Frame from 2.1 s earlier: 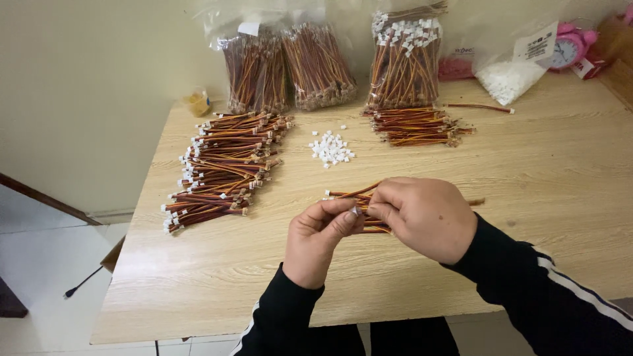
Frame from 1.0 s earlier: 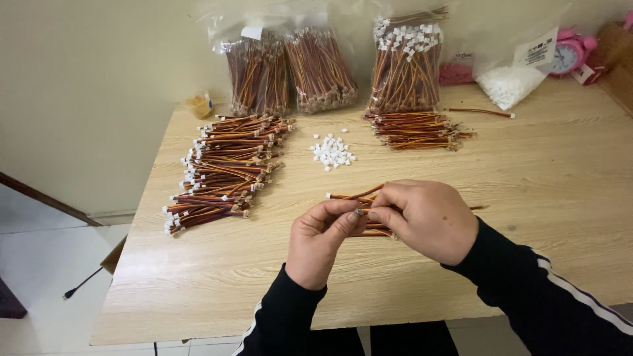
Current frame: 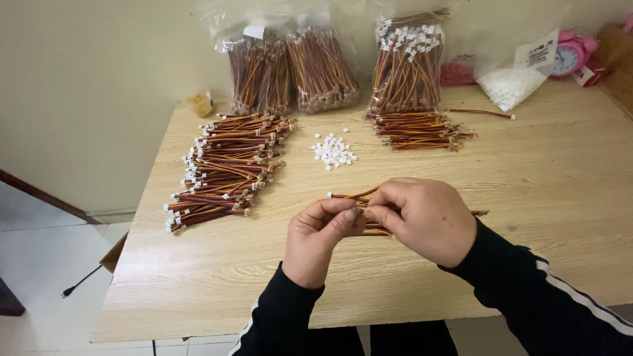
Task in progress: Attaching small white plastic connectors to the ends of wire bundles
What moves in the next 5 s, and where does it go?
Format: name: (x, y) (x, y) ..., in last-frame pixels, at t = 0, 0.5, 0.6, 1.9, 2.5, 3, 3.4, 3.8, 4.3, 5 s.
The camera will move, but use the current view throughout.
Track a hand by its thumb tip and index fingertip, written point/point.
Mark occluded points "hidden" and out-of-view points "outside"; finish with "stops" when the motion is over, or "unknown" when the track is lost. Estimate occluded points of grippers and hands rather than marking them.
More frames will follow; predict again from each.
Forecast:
red, orange and brown wire bundle: (421, 211) (424, 207) (424, 207) (418, 206) (418, 208) (415, 211) (412, 209) (412, 211) (415, 212) (360, 195)
small white plastic connector: (356, 209) (358, 207) (358, 207) (353, 208) (353, 209) (353, 212) (350, 210) (349, 209) (358, 214) (330, 199)
left hand: (353, 215)/(353, 207) (355, 212)/(357, 204) (355, 211)/(356, 203) (349, 213)/(350, 206) (350, 214)/(351, 206) (351, 215)/(355, 207) (345, 209)/(349, 200) (344, 210)/(348, 201) (352, 217)/(355, 211) (325, 204)/(324, 200)
right hand: (369, 209)/(375, 212) (371, 209)/(377, 212) (371, 210)/(380, 211) (370, 212)/(382, 220) (368, 211)/(366, 214) (365, 213)/(368, 218) (364, 206)/(365, 211) (361, 209)/(363, 212) (365, 213)/(371, 217) (449, 158)/(447, 155)

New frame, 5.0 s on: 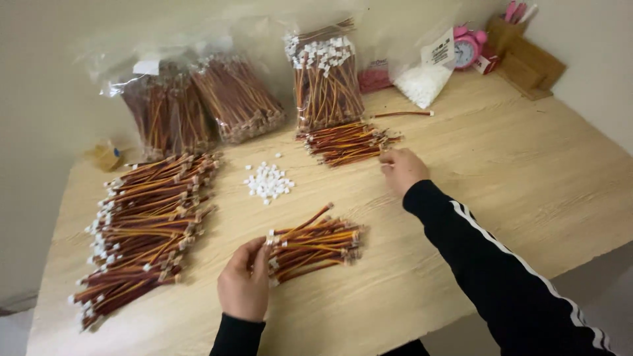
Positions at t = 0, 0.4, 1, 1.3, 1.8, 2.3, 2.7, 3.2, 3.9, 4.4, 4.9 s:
red, orange and brown wire bundle: hidden hidden (353, 142) (358, 132) (311, 248) (307, 244) (329, 225) (331, 232) (338, 235) (345, 232) (343, 231)
left hand: (265, 248)/(265, 242) (264, 251)/(264, 243) (269, 254)/(273, 247) (282, 253)/(275, 235) (319, 256)/(317, 236) (307, 255)/(310, 261) (275, 257)/(280, 263) (291, 257)/(292, 262) (291, 256)/(292, 256) (289, 247)/(291, 246) (289, 244)/(288, 242)
right hand: (382, 165)/(380, 162) (381, 155)/(379, 150) (383, 142)/(384, 146) (388, 129)/(386, 120) (328, 241)/(321, 214) (329, 237)/(325, 236) (382, 193)/(376, 194) (303, 252)/(299, 243) (302, 246)/(308, 251) (300, 242)/(308, 247) (300, 241)/(304, 248)

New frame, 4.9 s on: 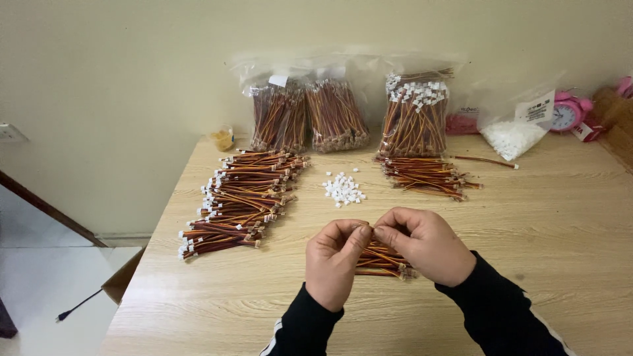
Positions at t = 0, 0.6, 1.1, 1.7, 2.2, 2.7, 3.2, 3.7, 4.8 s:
red, orange and brown wire bundle: (415, 233) (417, 236) (413, 238) (402, 239) (409, 223) (409, 221) (414, 254) (424, 264) (424, 263)
small white plastic connector: hidden hidden hidden hidden hidden (320, 211) (357, 248) (363, 257) (361, 257)
left hand: (367, 231)/(366, 230) (361, 227)/(367, 235) (343, 222)/(364, 225) (352, 232)/(357, 238) (344, 211)/(332, 208) (335, 209)/(327, 206) (357, 251)/(355, 240) (356, 260)/(360, 250) (355, 259)/(358, 249)
right hand: (376, 231)/(377, 239) (380, 233)/(382, 242) (377, 233)/(381, 241) (371, 237)/(376, 244) (383, 222)/(382, 227) (384, 219)/(383, 223) (383, 253)/(382, 261) (387, 265)/(391, 273) (384, 258)/(391, 264)

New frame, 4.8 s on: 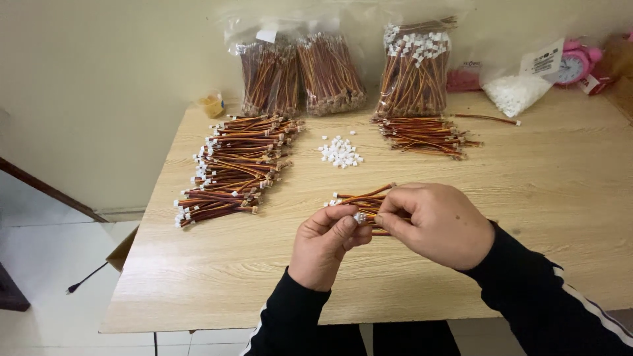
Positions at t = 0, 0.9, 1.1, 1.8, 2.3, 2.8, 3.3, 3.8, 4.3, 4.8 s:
left hand: (351, 220)/(354, 210) (351, 221)/(354, 212) (351, 222)/(354, 213) (351, 220)/(353, 210) (352, 221)/(353, 212) (359, 224)/(359, 215) (362, 225)/(363, 219) (362, 225)/(364, 213) (364, 223)/(366, 213) (361, 219)/(364, 210)

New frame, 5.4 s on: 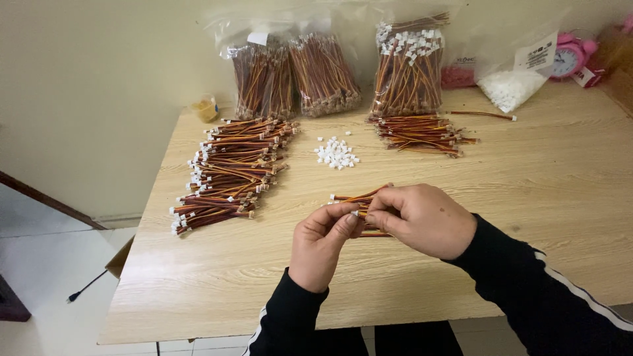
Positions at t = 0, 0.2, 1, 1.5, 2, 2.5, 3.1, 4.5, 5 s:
red, orange and brown wire bundle: (416, 215) (419, 218) (416, 214) (414, 212) (415, 212) (408, 211) (375, 184) hidden hidden
small white plastic connector: (355, 213) (357, 215) (355, 213) (352, 214) (352, 214) (352, 214) (341, 186) hidden hidden
red, orange and brown wire bundle: hidden hidden hidden hidden hidden hidden hidden (382, 171) (389, 223)
left hand: (355, 218)/(357, 209) (357, 219)/(360, 211) (353, 217)/(356, 208) (351, 217)/(353, 210) (350, 218)/(354, 209) (347, 217)/(350, 211) (340, 190)/(342, 186) (378, 204)/(370, 177) (388, 231)/(393, 228)
right hand: (369, 217)/(375, 222) (370, 214)/(378, 218) (367, 214)/(372, 220) (364, 215)/(368, 219) (365, 215)/(368, 221) (360, 214)/(368, 220) (408, 168)/(407, 163) (429, 173)/(429, 151) (396, 223)/(390, 219)

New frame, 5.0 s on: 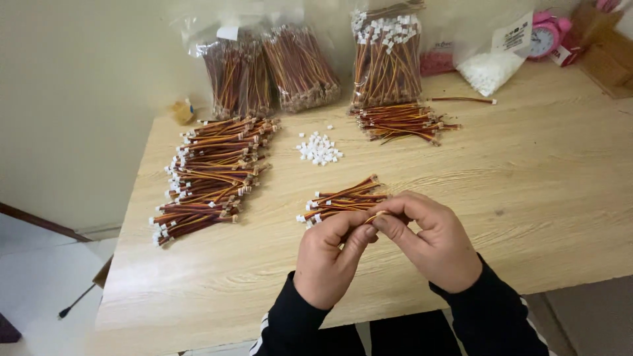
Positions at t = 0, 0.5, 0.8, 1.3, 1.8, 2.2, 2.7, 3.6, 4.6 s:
red, orange and brown wire bundle: (372, 219) (376, 218) (390, 215) (379, 202) (394, 226) (400, 225) (399, 216) (397, 217) (393, 216)
left hand: (371, 228)/(376, 224) (366, 229)/(369, 234) (350, 238)/(354, 244) (340, 227)/(342, 235) (348, 233)/(348, 234) (345, 231)/(349, 231) (330, 211)/(343, 213) (335, 214)/(343, 215) (339, 210)/(343, 211)
right hand: (378, 219)/(372, 215) (388, 206)/(387, 215) (434, 193)/(421, 190) (426, 188)/(438, 167) (357, 230)/(363, 229) (365, 223)/(369, 225) (365, 217)/(367, 223) (362, 215)/(364, 221) (359, 213)/(359, 217)

